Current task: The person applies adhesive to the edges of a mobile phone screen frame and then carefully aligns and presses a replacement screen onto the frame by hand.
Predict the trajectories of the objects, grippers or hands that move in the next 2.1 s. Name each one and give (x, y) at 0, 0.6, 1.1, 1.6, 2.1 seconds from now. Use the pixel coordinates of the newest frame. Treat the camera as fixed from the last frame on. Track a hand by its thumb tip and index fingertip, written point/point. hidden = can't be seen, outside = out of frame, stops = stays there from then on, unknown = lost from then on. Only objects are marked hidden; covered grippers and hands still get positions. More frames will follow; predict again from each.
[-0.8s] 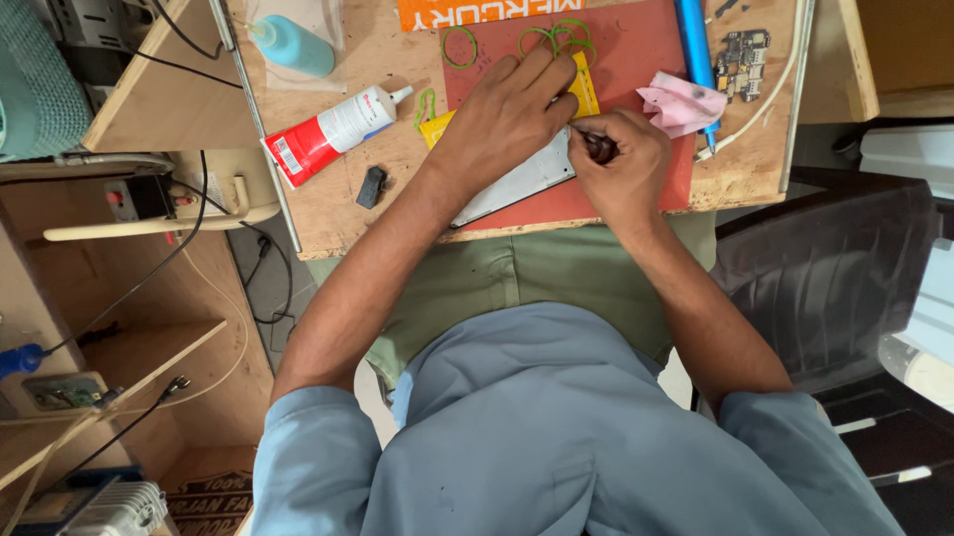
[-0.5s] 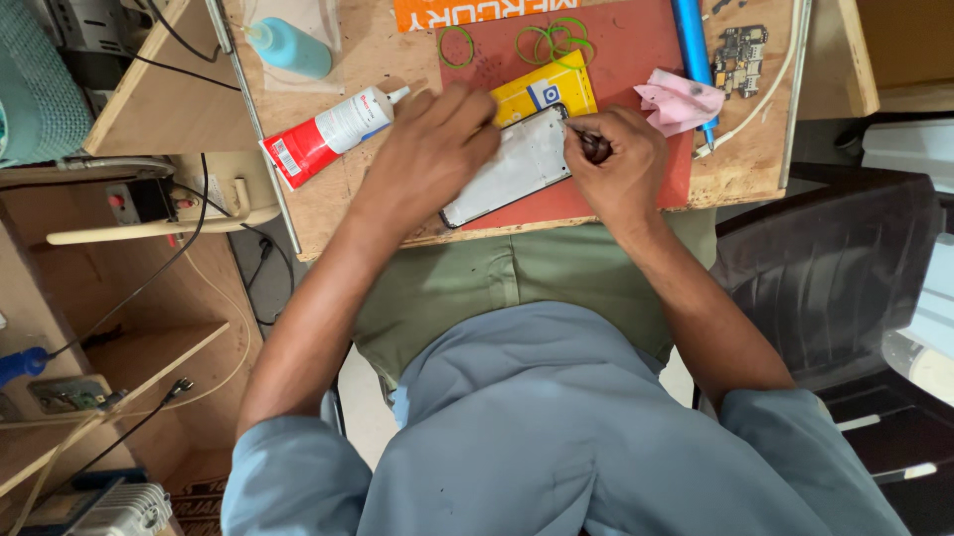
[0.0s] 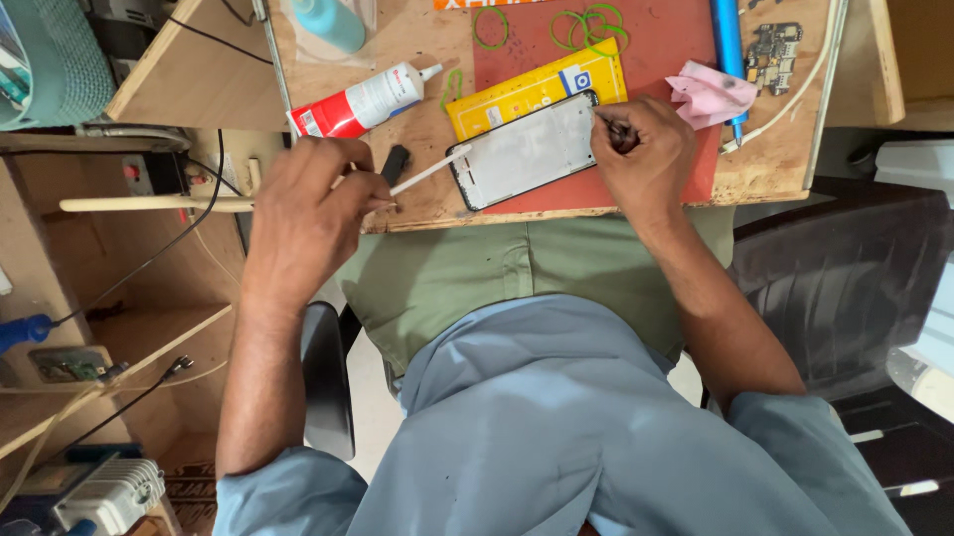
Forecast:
phone screen frame with black edges: (526, 150) (526, 150) (548, 141) (552, 149) (497, 137)
small dark metal blade tool: (613, 127) (615, 127) (682, 80) (653, 90) (659, 111)
thin white backing strip: (425, 173) (271, 224) hidden hidden hidden
left hand: (383, 202)/(378, 189) (243, 197)/(240, 163) (544, 170)/(527, 102) (536, 160)/(524, 132) (498, 140)/(487, 96)
right hand: (598, 119)/(605, 113) (606, 116)/(609, 108) (674, 79)/(677, 63) (661, 87)/(666, 73) (680, 60)/(688, 68)

